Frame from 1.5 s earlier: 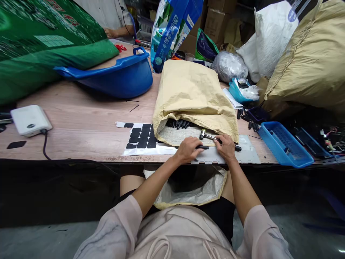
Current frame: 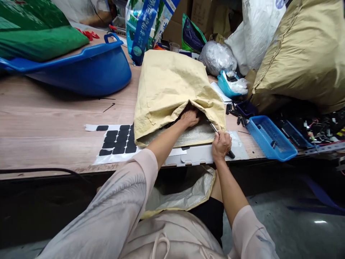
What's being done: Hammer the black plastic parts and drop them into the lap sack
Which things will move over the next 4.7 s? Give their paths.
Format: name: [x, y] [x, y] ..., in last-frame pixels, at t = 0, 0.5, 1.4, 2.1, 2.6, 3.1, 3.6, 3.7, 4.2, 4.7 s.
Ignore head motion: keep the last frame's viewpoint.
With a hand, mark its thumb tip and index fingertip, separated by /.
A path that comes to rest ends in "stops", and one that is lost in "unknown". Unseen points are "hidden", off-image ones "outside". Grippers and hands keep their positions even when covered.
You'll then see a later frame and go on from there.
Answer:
small metal hammer with black grip: [220, 136] [218, 138] [217, 139] [216, 139] [215, 142] [202, 153] [197, 158] [200, 154] [210, 144] [210, 145]
black plastic part: hidden hidden [180, 136] [189, 150] [186, 145] [185, 144] [185, 143] [185, 144] [186, 144] [190, 187]
left hand: [199, 119]/[199, 112] [195, 114]/[193, 109] [179, 136]/[184, 132] [190, 152]/[192, 145] [184, 147]/[185, 145] [185, 147]/[185, 144] [186, 147]/[185, 144] [186, 147]/[185, 144] [185, 146]/[184, 144] [187, 188]/[188, 186]
right hand: [216, 133]/[215, 132] [215, 134]/[214, 133] [215, 134]/[213, 134] [213, 135]/[212, 134] [213, 142]/[212, 142] [202, 155]/[199, 147] [197, 156]/[193, 148] [200, 154]/[196, 145] [208, 142]/[207, 138] [207, 142]/[206, 138]

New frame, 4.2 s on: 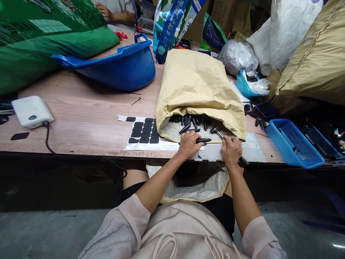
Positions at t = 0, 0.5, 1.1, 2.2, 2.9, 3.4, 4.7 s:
small metal hammer with black grip: [226, 143] [226, 143] [226, 143] [217, 149] [222, 140] [224, 141] [225, 142]
black plastic part: [202, 140] [204, 182] hidden hidden hidden hidden hidden
black plastic part: [194, 130] [194, 130] [194, 130] [199, 138] [199, 137] [201, 141] hidden
left hand: [201, 143]/[201, 140] [201, 183]/[202, 181] [196, 146]/[197, 143] [199, 140]/[200, 137] [199, 140]/[199, 132] [201, 144]/[202, 142] [187, 132]/[186, 131]
right hand: [225, 140]/[223, 136] [223, 141]/[222, 137] [223, 141]/[222, 137] [216, 146]/[212, 141] [221, 138]/[217, 135] stops

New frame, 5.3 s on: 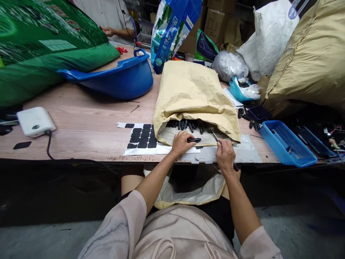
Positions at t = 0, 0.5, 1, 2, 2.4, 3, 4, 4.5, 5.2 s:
small metal hammer with black grip: [220, 145] [211, 151] [212, 147] [222, 143] [223, 144] [222, 144] [223, 144] [216, 148] [208, 151]
black plastic part: [194, 140] [193, 141] [194, 140] [199, 182] hidden hidden hidden hidden hidden
left hand: [194, 143]/[194, 140] [194, 143]/[195, 140] [194, 143]/[195, 141] [198, 185]/[200, 182] [186, 176]/[191, 171] [206, 170]/[207, 170] [194, 142]/[194, 138] stops
right hand: [218, 143]/[216, 140] [211, 148]/[207, 144] [212, 145]/[208, 141] [220, 142]/[219, 139] [220, 142]/[218, 138] [220, 142]/[218, 138] [220, 142]/[219, 139] [215, 146]/[212, 142] [207, 148]/[203, 145]

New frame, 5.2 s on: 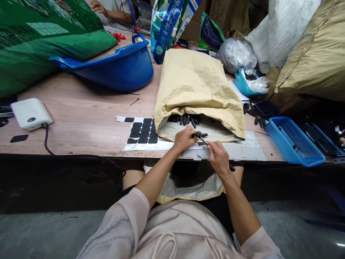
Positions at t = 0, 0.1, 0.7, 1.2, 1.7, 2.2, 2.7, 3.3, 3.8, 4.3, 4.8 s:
small metal hammer with black grip: [211, 147] [213, 146] [224, 141] [224, 141] [223, 141] [223, 141] [224, 142] [225, 141] [217, 147] [215, 146] [224, 140]
black plastic part: [198, 135] [198, 134] [199, 135] [208, 176] hidden hidden hidden hidden hidden hidden hidden
left hand: [197, 138]/[198, 136] [198, 138]/[198, 136] [198, 138]/[198, 136] [204, 175]/[206, 173] [190, 177]/[194, 173] [199, 125]/[194, 125] [192, 138]/[191, 137] [198, 138]/[198, 136] stops
right hand: [211, 144]/[206, 141] [212, 143]/[207, 139] [221, 139]/[220, 136] [221, 139]/[219, 136] [221, 139]/[219, 136] [220, 139]/[219, 136] [220, 139]/[218, 137] [222, 138]/[220, 137] [217, 145]/[213, 140] [213, 143]/[209, 139] [220, 136]/[218, 134]

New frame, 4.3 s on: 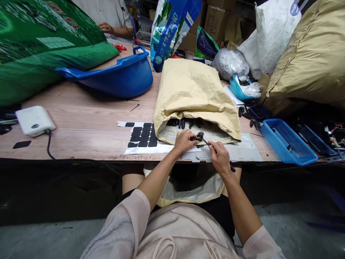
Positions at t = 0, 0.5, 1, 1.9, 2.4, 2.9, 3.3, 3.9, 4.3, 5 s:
small metal hammer with black grip: [212, 148] [221, 142] [221, 142] [221, 142] [221, 143] [221, 143] [221, 142] [221, 142] [222, 141] [216, 146]
black plastic part: [196, 138] [196, 139] [205, 180] hidden hidden hidden hidden hidden hidden hidden
black plastic part: hidden hidden hidden hidden hidden hidden [181, 122] [188, 137] [198, 138] [198, 139]
left hand: [197, 142]/[198, 139] [196, 142]/[196, 139] [205, 183]/[207, 179] unknown
right hand: [211, 145]/[206, 142] [217, 139]/[215, 136] [216, 140]/[215, 138] [216, 140]/[215, 138] [217, 140]/[215, 137] [216, 139]/[215, 137] [216, 139]/[215, 138] [216, 139]/[215, 138] [219, 138]/[217, 136] [214, 144]/[209, 140]

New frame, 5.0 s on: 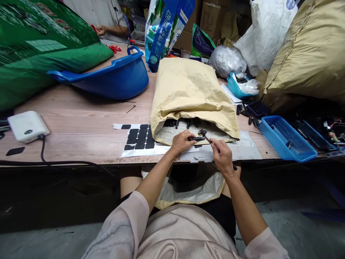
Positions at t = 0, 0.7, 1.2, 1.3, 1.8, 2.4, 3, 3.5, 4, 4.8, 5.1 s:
small metal hammer with black grip: [214, 145] [222, 140] [221, 140] [221, 140] [221, 140] [220, 140] [221, 140] [213, 142] [207, 143] [219, 141] [219, 140]
black plastic part: [196, 139] [197, 139] [206, 183] [199, 182] hidden hidden hidden hidden hidden hidden hidden
black plastic part: hidden hidden hidden hidden hidden [188, 126] [191, 136] [192, 136] [191, 135] [194, 143] [201, 183]
left hand: [194, 142]/[195, 139] [195, 141]/[195, 139] [203, 184]/[205, 181] [197, 184]/[199, 181] [202, 172]/[200, 174] [188, 129]/[187, 128] [192, 138]/[193, 135] [192, 139]/[193, 136] [193, 139]/[192, 137] [196, 147]/[196, 144] [200, 186]/[203, 183]
right hand: [212, 144]/[207, 139] [217, 136]/[215, 134] [216, 137]/[215, 135] [216, 137]/[215, 135] [216, 137]/[214, 135] [215, 137]/[214, 136] [216, 136]/[214, 135] [210, 139]/[206, 137] [205, 140]/[201, 140] [213, 138]/[212, 137] [213, 138]/[212, 137]

